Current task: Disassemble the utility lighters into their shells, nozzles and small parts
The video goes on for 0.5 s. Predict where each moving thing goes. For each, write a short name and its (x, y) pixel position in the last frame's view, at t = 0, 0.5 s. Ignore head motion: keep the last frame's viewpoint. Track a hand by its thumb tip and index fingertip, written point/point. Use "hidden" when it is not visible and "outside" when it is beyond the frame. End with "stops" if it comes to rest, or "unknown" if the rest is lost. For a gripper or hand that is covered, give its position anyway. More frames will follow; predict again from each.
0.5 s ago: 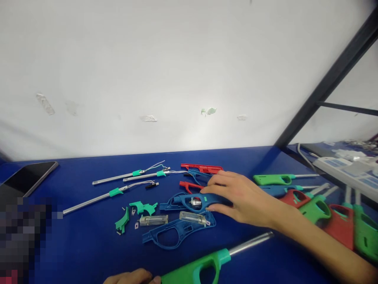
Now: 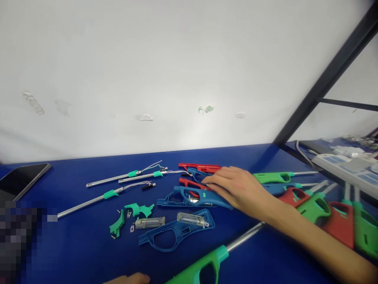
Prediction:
right hand: (208, 188)/(202, 185) (204, 207)/(196, 198)

